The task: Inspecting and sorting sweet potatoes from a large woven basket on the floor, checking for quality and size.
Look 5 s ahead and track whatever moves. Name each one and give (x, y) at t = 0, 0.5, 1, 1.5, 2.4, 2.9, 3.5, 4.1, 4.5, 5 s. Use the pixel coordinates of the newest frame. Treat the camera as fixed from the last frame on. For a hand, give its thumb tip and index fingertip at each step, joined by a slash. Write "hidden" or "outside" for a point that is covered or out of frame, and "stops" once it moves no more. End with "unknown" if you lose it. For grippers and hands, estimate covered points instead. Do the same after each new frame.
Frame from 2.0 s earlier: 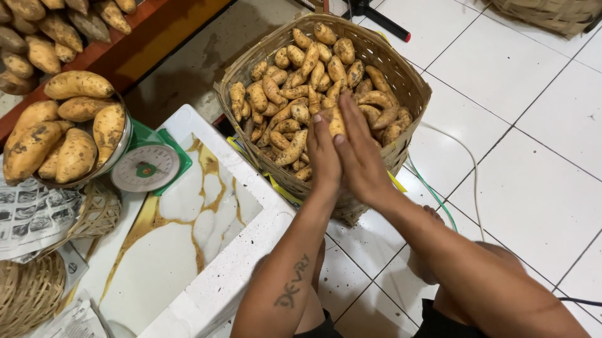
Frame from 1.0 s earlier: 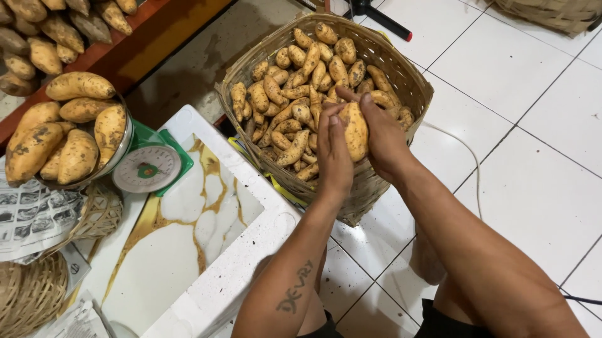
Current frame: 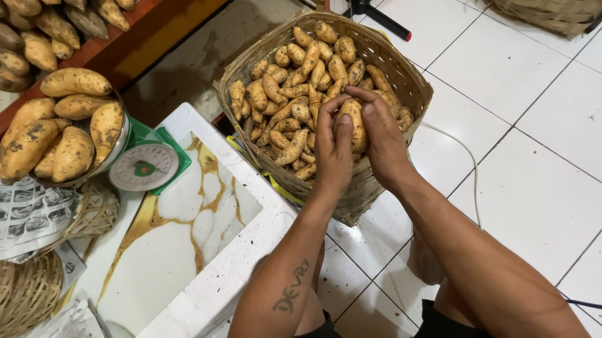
plump yellow sweet potato: (353, 125) (348, 117) (348, 120) (351, 121) (347, 119) (348, 119) (345, 121) (348, 122) (345, 126) (340, 128)
left hand: (345, 116)/(349, 98) (359, 122)/(350, 96) (367, 131)/(358, 101) (367, 132)/(367, 105) (366, 131)/(364, 105) (364, 129)/(359, 102) (362, 131)/(361, 106) (363, 128)/(358, 105) (360, 129)/(354, 107) (348, 128)/(345, 109)
right hand: (369, 107)/(346, 87) (363, 111)/(364, 97) (373, 110)/(370, 104) (381, 115)/(380, 113) (377, 113)/(374, 111) (377, 113)/(370, 111) (374, 113)/(373, 112) (377, 114)/(366, 118) (369, 115)/(365, 107) (360, 120)/(360, 111)

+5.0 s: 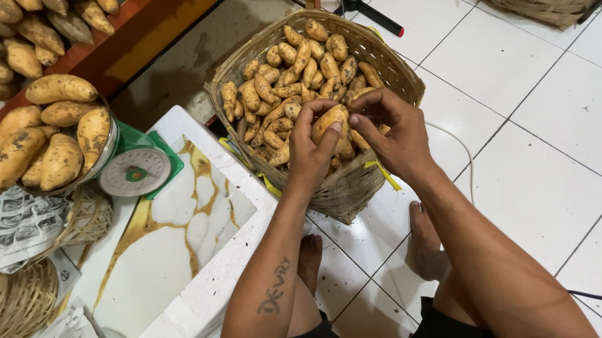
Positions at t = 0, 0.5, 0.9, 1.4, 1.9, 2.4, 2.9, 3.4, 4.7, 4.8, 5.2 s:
plump yellow sweet potato: (331, 126) (337, 122) (342, 121) (337, 117) (335, 115) (328, 112) (323, 110) (320, 108) (359, 131) (358, 131) (352, 125)
left hand: (339, 126)/(335, 106) (315, 106)/(330, 98) (334, 112)/(336, 91) (317, 112)/(328, 94) (320, 109)/(328, 93) (315, 107)/(318, 89) (317, 109)/(309, 86) (321, 110)/(299, 89) (340, 118)/(345, 90) (342, 119)/(345, 91) (351, 121)/(342, 93)
right hand: (350, 117)/(350, 108) (333, 138)/(338, 93) (350, 114)/(338, 84) (366, 103)/(365, 106) (348, 112)/(352, 90) (348, 120)/(345, 108) (336, 130)/(339, 116) (348, 118)/(348, 111) (374, 96)/(347, 97) (383, 94)/(352, 100) (347, 117)/(344, 92)

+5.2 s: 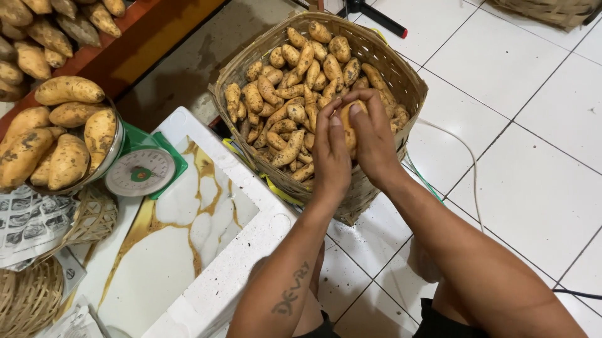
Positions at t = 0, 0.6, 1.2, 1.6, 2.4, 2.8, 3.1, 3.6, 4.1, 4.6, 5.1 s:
plump yellow sweet potato: (351, 125) (353, 114) (312, 123) (303, 128) (351, 137) (356, 137) (353, 135) (353, 136) (331, 129) (344, 115) (340, 121)
left hand: (350, 120)/(341, 93) (352, 116)/(336, 94) (299, 103)/(305, 92) (270, 109)/(289, 100) (325, 118)/(337, 112) (349, 129)/(345, 115) (349, 130)/(346, 113) (353, 133)/(347, 118) (319, 121)/(322, 106) (308, 111)/(316, 99) (327, 113)/(331, 104)
right hand: (346, 116)/(343, 92) (385, 86)/(368, 82) (322, 144)/(313, 117) (324, 152)/(316, 131) (378, 107)/(344, 108) (369, 117)/(346, 119) (385, 106)/(353, 109) (370, 121)/(355, 124) (360, 110)/(337, 89) (345, 110)/(332, 85) (341, 120)/(327, 102)

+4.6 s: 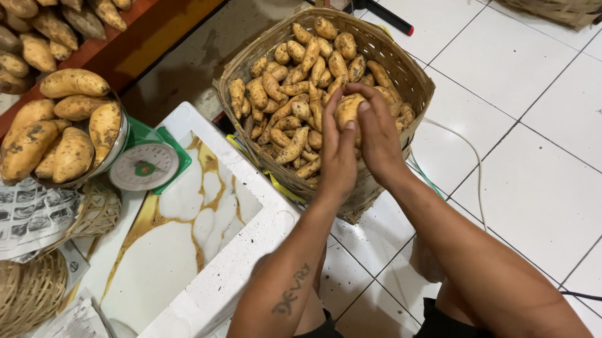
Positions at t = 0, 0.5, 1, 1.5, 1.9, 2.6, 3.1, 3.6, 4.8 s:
plump yellow sweet potato: (350, 114) (345, 120) (349, 110) (376, 101) (349, 131) (347, 130) (346, 129) (335, 128) (366, 141)
left hand: (314, 110)/(322, 98) (332, 112)/(337, 103) (339, 115)/(337, 100) (390, 137)/(365, 93) (356, 111)/(339, 82) (334, 109)/(334, 96) (343, 115)/(342, 94) (324, 110)/(330, 104) (320, 114)/(334, 112)
right hand: (351, 109)/(338, 84) (347, 119)/(333, 101) (351, 113)/(347, 82) (367, 98)/(367, 74) (346, 127)/(339, 103) (362, 110)/(338, 95) (355, 111)/(337, 91) (339, 129)/(325, 97) (382, 98)/(345, 89)

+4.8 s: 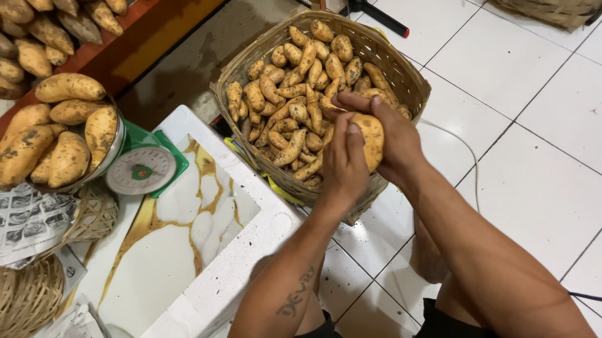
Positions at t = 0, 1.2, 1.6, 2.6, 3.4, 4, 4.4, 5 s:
plump yellow sweet potato: (363, 141) (349, 141) (326, 133) (340, 121) (337, 120) (337, 127) (349, 110) (342, 133)
left hand: (317, 115)/(331, 112) (337, 121)/(344, 108) (306, 118)/(328, 121) (329, 113)/(339, 105) (317, 112)/(337, 107) (315, 114)/(324, 105) (305, 109)/(322, 100) (323, 127)/(332, 109)
right hand: (379, 98)/(342, 90) (357, 101)/(340, 108) (329, 138)/(320, 107) (340, 122)/(337, 84) (334, 136)/(322, 97) (342, 121)/(334, 91) (348, 113)/(344, 85) (340, 126)/(332, 107)

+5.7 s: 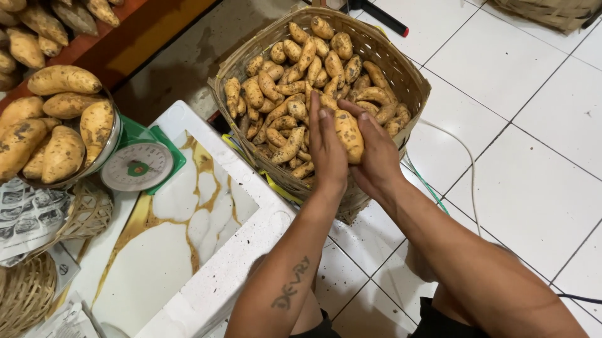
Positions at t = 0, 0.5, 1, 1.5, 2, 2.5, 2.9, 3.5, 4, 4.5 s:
plump yellow sweet potato: (346, 136) (345, 120) (320, 111) (325, 123) (342, 125) (339, 112) (342, 128) (320, 104) (368, 123) (337, 105)
left hand: (340, 108)/(318, 88) (337, 109)/(333, 103) (307, 99)/(313, 107) (316, 96)/(338, 105) (319, 106)/(334, 114) (322, 103)/(334, 111) (332, 104)/(343, 107) (302, 95)/(319, 93) (361, 97)/(369, 107) (335, 81)/(318, 101)
right hand: (363, 116)/(344, 98) (355, 114)/(345, 97) (305, 168)/(312, 119) (328, 129)/(334, 91) (343, 102)/(325, 73) (343, 113)/(333, 90) (343, 100)/(331, 65) (321, 149)/(319, 106) (340, 142)/(340, 99) (334, 155)/(337, 108)

